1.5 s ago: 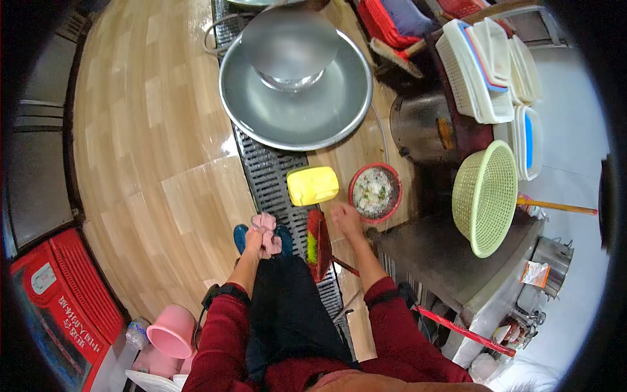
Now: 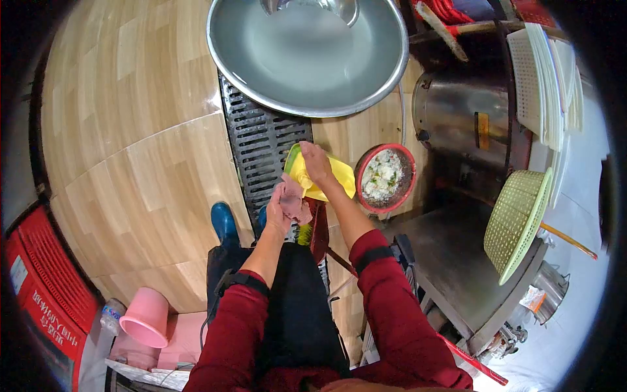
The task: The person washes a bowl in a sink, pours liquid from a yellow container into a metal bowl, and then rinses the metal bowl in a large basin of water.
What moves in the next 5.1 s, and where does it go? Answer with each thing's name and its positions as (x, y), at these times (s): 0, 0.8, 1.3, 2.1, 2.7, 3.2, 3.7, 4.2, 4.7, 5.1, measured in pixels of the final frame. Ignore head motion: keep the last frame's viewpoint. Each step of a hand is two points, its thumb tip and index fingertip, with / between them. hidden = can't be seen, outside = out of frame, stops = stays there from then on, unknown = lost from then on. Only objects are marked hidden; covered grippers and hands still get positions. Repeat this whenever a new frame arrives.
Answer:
pink cloth: (293, 199) (296, 203) (295, 205) (297, 220) (231, 257) (201, 278) (125, 271) (113, 221) (133, 235) (148, 239)
left hand: (280, 187)/(289, 186) (283, 190)/(292, 185) (278, 193)/(287, 187) (248, 203)/(267, 188) (169, 259)/(181, 241) (138, 288)/(142, 254) (91, 277)/(107, 247) (118, 223)/(128, 197) (100, 236)/(122, 209) (113, 219)/(130, 208)
right hand: (301, 146)/(299, 145) (288, 157)/(296, 151) (288, 158)/(296, 150) (250, 209)/(247, 189) (186, 246)/(183, 211) (144, 265)/(133, 226) (142, 281)/(147, 257) (89, 266)/(92, 253) (105, 239)/(114, 228) (137, 212)/(147, 205)

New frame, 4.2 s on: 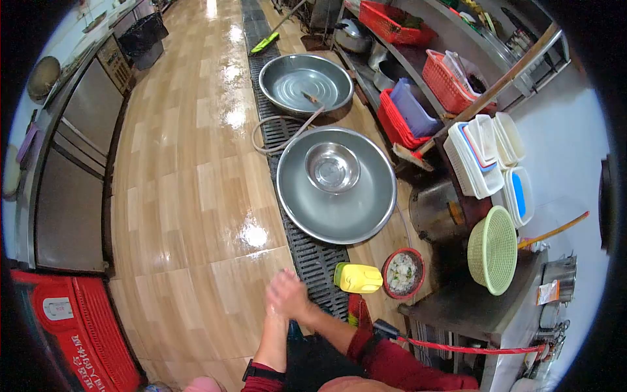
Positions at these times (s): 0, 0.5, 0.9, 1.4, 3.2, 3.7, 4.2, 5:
pink cloth: (285, 277) (292, 286) (287, 296) (292, 297) (263, 305) (285, 301) (278, 294) (291, 313)
left hand: (280, 282)/(285, 272) (274, 285)/(289, 274) (271, 283)/(284, 278) (276, 294)/(288, 288) (257, 298)/(262, 299) (275, 288)/(278, 288) (270, 300)/(277, 299) (288, 299)/(294, 300)
right hand: (270, 294)/(275, 288) (269, 290)/(273, 286) (274, 287)/(284, 281) (271, 309)/(275, 312) (268, 315)/(271, 315) (290, 286)/(286, 287) (268, 310)/(271, 307) (283, 288)/(284, 292)

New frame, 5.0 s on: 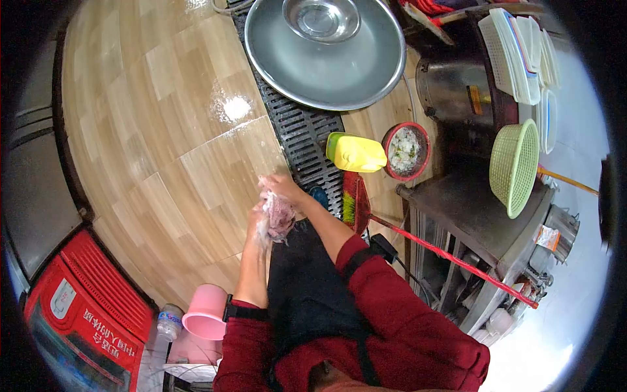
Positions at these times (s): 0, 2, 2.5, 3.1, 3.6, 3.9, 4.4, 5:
pink cloth: (276, 216) (239, 199) (240, 184) (280, 139) (261, 126) (267, 129) (249, 121) (259, 97)
small steel bowl: (321, 17) (321, 17) (321, 17) (321, 17) (321, 17) (324, 20) (376, 36) (324, 65)
left hand: (270, 198)/(278, 198) (257, 204)/(251, 190) (235, 188)/(241, 176) (268, 132)/(278, 129) (257, 123)/(257, 121) (264, 127)/(264, 126) (250, 123)/(246, 122) (262, 96)/(257, 90)
right hand: (262, 182)/(263, 186) (229, 227)/(232, 220) (233, 201)/(237, 200) (277, 117)/(279, 127) (350, 38)/(352, 41) (339, 42)/(341, 44) (388, 63)/(390, 67) (352, 89)/(350, 88)

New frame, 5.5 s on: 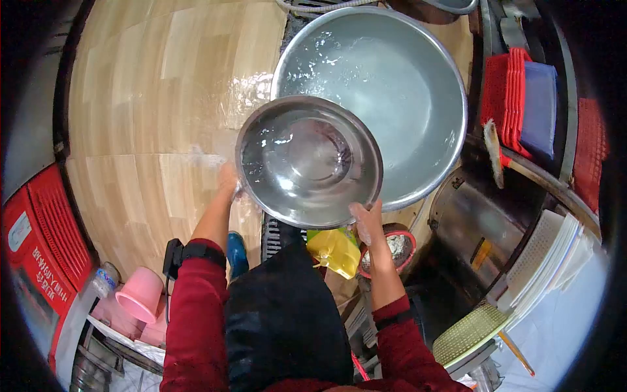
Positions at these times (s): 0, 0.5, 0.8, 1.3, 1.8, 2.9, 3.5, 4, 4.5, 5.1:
pink cloth: (258, 182) (262, 197) (269, 168) (263, 174) (256, 164) (254, 150) (262, 155) (328, 151) (324, 154) (251, 177)
small steel bowl: (309, 162) (314, 166) (406, 147) (369, 131) (356, 138) (349, 173) (380, 162) (418, 182) (394, 176) (351, 199)
left hand: (245, 167)/(243, 171) (264, 169)/(265, 163) (271, 176)/(270, 169) (259, 182)/(256, 174) (248, 175)/(247, 167) (246, 152)/(252, 145) (256, 156)/(263, 160) (318, 199)/(335, 189) (304, 174)/(294, 170) (245, 178)/(252, 168)
right hand: (352, 202)/(355, 193) (371, 217)/(387, 187) (411, 193)/(407, 195) (366, 167)/(368, 170) (358, 171)/(354, 169) (366, 224)/(374, 209) (397, 213)/(411, 195) (417, 219)/(423, 217) (398, 212)/(399, 210) (378, 245)/(378, 240)

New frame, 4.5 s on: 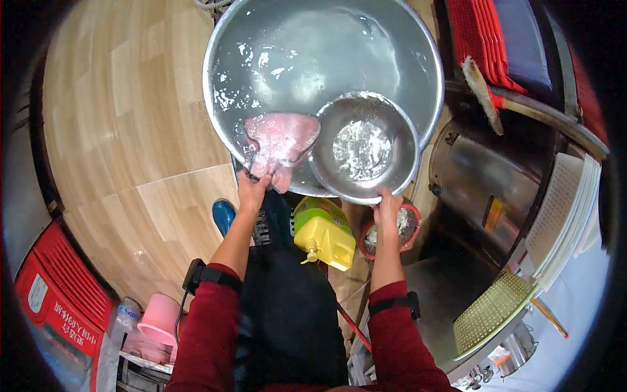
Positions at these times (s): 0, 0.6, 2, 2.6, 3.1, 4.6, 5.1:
pink cloth: (279, 144) (196, 193) (195, 214) (207, 236) (223, 259) (194, 260) (248, 266)
small steel bowl: (363, 148) (281, 194) (309, 152) (343, 285) (435, 266) (327, 155) (369, 251)
left hand: (261, 171)/(252, 170) (190, 197)/(194, 184) (180, 215)/(191, 209) (192, 234)/(200, 234) (219, 256)/(223, 253) (190, 262)/(188, 259) (252, 273)/(243, 265)
right hand: (380, 188)/(382, 185) (341, 242)/(345, 234) (324, 197)/(324, 191) (327, 329)/(333, 322) (416, 296)/(416, 297) (331, 190)/(338, 184) (362, 295)/(366, 283)

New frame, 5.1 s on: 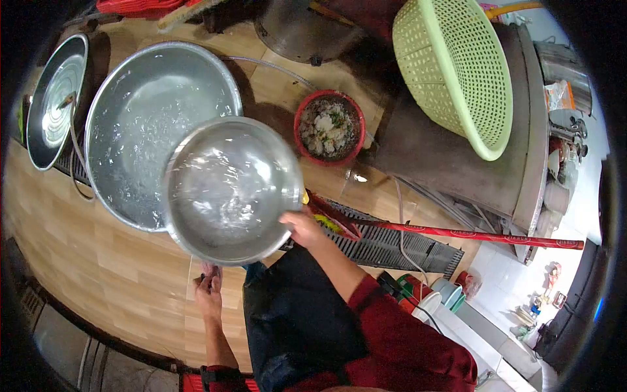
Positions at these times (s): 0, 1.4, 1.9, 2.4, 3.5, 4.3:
yellow detergent jug: (306, 197) (277, 178) (270, 189) (213, 251) (210, 270) (217, 242)
small steel bowl: (233, 191) (367, 150) (359, 183) (284, 147) (223, 173) (394, 79)
left hand: (215, 279)/(210, 279) (285, 205)/(290, 209) (280, 206)/(284, 207) (223, 270)/(222, 275) (223, 300)/(222, 299) (221, 283)/(217, 282)
right hand: (281, 218)/(278, 206) (391, 175)/(390, 174) (383, 208)/(380, 202) (324, 173)/(324, 163) (264, 187)/(266, 180) (407, 104)/(403, 103)

